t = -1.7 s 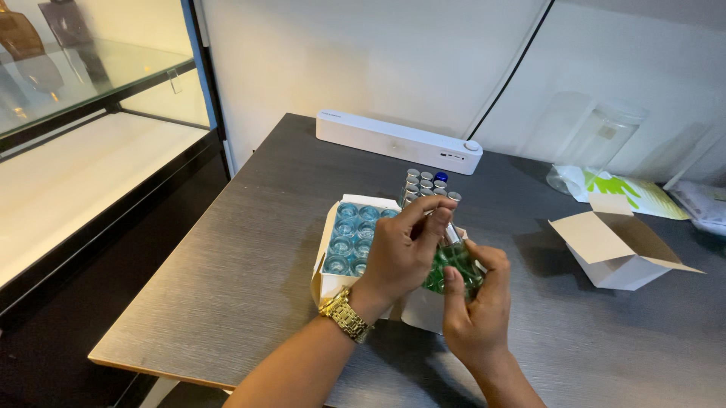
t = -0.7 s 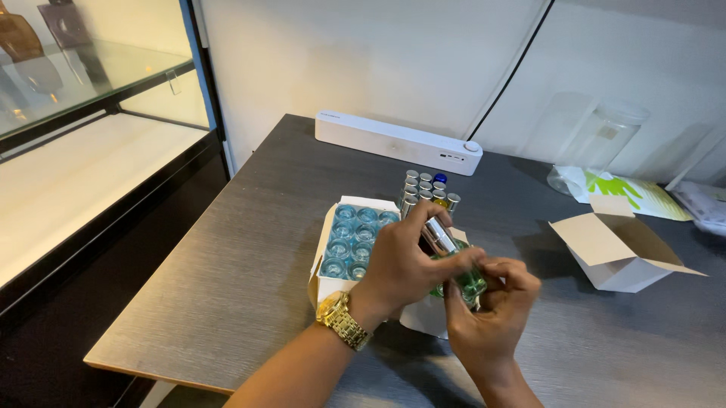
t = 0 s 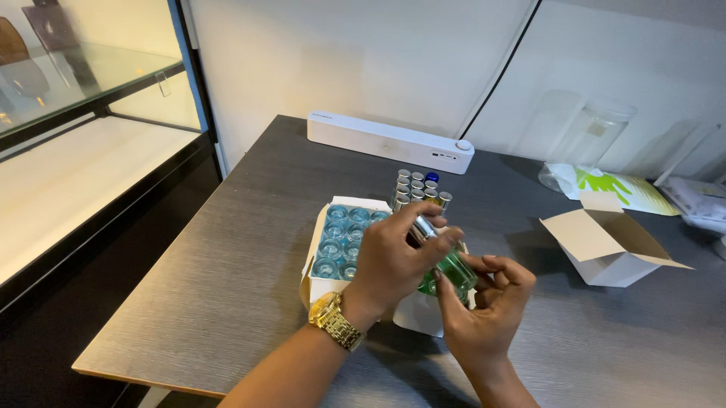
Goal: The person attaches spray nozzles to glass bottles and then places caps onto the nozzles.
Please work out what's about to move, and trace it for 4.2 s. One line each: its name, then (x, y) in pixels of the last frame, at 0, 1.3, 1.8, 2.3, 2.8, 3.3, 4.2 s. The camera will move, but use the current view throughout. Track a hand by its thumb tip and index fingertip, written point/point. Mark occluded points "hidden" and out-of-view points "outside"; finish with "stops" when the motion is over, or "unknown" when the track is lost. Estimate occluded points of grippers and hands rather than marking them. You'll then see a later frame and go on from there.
green glass bottle with silver cap: (444, 255) (466, 250) (444, 240) (449, 247) (451, 250) (450, 253) (452, 245)
left hand: (457, 238)/(441, 212) (456, 242)/(458, 204) (432, 218)/(425, 196) (435, 225)/(433, 208) (433, 226)/(433, 211) (439, 231)/(439, 211) (443, 234)/(442, 203)
right hand: (436, 281)/(488, 263) (498, 258)/(464, 271) (441, 272)/(469, 258) (463, 273)/(460, 269) (436, 279)/(466, 257) (450, 276)/(453, 266) (461, 272)/(461, 258)

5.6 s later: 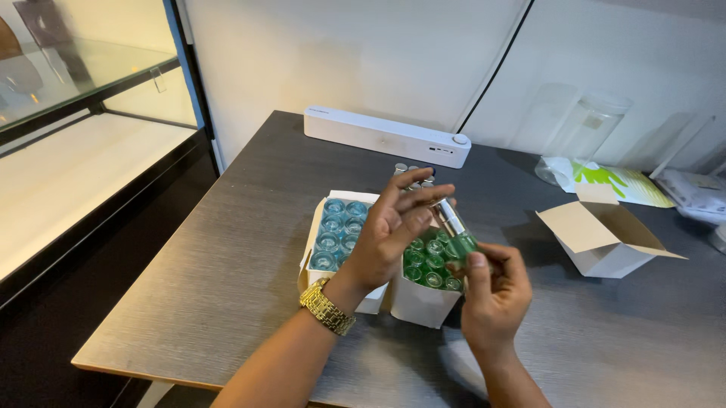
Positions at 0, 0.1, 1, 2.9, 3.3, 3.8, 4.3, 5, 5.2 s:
green glass bottle with silver cap: (457, 235) (481, 225) (445, 236) hidden hidden hidden hidden hidden hidden
left hand: (428, 215)/(430, 176) (420, 201)/(415, 179) (418, 199)/(429, 210) unknown
right hand: (476, 257)/(475, 252) (494, 241)/(498, 237) (431, 236)/(437, 220) (337, 388)/(329, 398) (386, 398)/outside outside/(379, 400) (470, 314)/(441, 303) (458, 211)/(441, 186) (451, 223)/(436, 199)

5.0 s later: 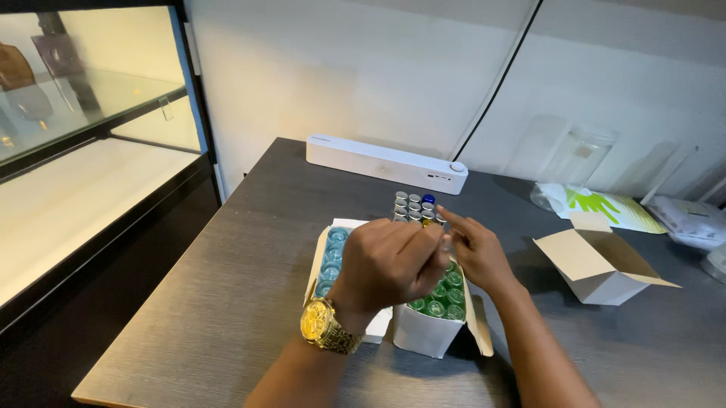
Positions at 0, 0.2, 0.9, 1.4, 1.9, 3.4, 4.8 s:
clear glass bottle with silver spray nozzle: hidden hidden (478, 240) (458, 240) (435, 241) (434, 247) (438, 249)
gold bottle cap: (428, 220) (432, 227) (499, 221) (468, 212) (430, 211) (428, 218) (435, 216)
left hand: (441, 239)/(435, 240) (448, 245)/(441, 250) (463, 246)/(464, 247) (473, 255)/(464, 235) (439, 212)/(431, 209) (441, 223)/(419, 199) (432, 220)/(422, 206)
right hand: (456, 237)/(440, 212) (450, 248)/(434, 225) (511, 209)/(522, 212) (498, 218)/(499, 202) (429, 255)/(438, 233) (437, 253)/(425, 245) (440, 250)/(423, 241)

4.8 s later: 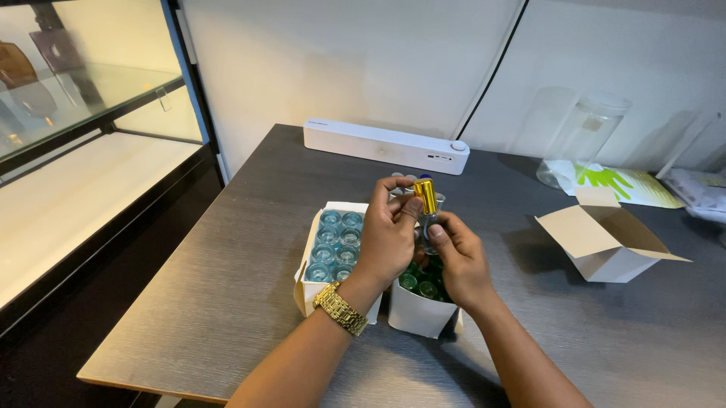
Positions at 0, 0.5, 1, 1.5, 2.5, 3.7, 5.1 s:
left hand: (421, 198)/(411, 185) (429, 195)/(417, 190) (431, 200)/(422, 196) (432, 199)/(414, 191) (430, 199)/(408, 195) (395, 223)/(396, 213) (407, 188)/(412, 188)

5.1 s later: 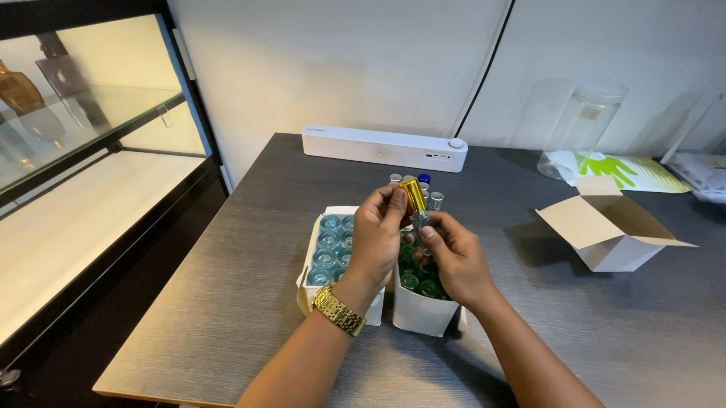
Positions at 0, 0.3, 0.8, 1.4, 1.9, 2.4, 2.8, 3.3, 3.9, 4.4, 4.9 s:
gold bottle cap: (413, 196) (416, 195) (409, 196) (408, 193) (405, 188) (403, 189) (378, 196) (389, 212) (401, 232) (396, 226) (391, 220)
left hand: (403, 189)/(408, 189) (404, 186)/(405, 181) (411, 191)/(400, 183) (399, 189)/(400, 178) (413, 190)/(399, 176) (408, 190)/(393, 176) (366, 194)/(371, 175) (399, 195)/(403, 193) (398, 200)/(411, 189) (400, 194)/(413, 193) (401, 193)/(414, 189)
right hand: (425, 229)/(413, 220) (426, 229)/(413, 220) (423, 229)/(410, 223) (425, 228)/(410, 222) (426, 227)/(411, 221) (424, 229)/(410, 225) (425, 230)/(410, 226) (412, 238)/(414, 222) (434, 228)/(424, 214) (412, 239)/(426, 216) (429, 229)/(421, 217)

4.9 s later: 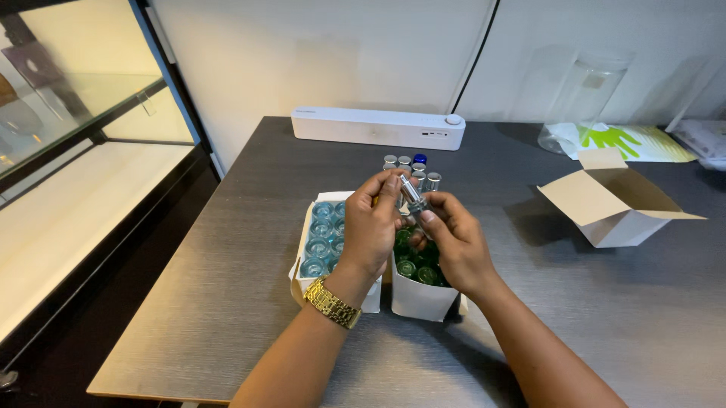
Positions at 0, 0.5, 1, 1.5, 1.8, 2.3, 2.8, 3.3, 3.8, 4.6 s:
gold bottle cap: (385, 206) (379, 200) (382, 201) (380, 201) (376, 201) (385, 215) (392, 216) (399, 217) (391, 208) (391, 210)
left hand: (394, 177)/(408, 172) (405, 179)/(409, 170) (406, 177)/(416, 171) (404, 179)/(411, 173) (400, 176)/(408, 176) (395, 181)/(399, 187) (404, 172)/(421, 177) (404, 182)/(427, 172) (426, 193)/(430, 179) (402, 176)/(420, 177)
right hand: (425, 213)/(417, 201) (432, 209)/(422, 195) (421, 217)/(436, 198) (431, 209)/(421, 201) (432, 209)/(414, 204) (430, 209)/(410, 203) (444, 204)/(420, 201) (440, 203)/(429, 196) (443, 200)/(418, 206) (436, 208)/(416, 208)

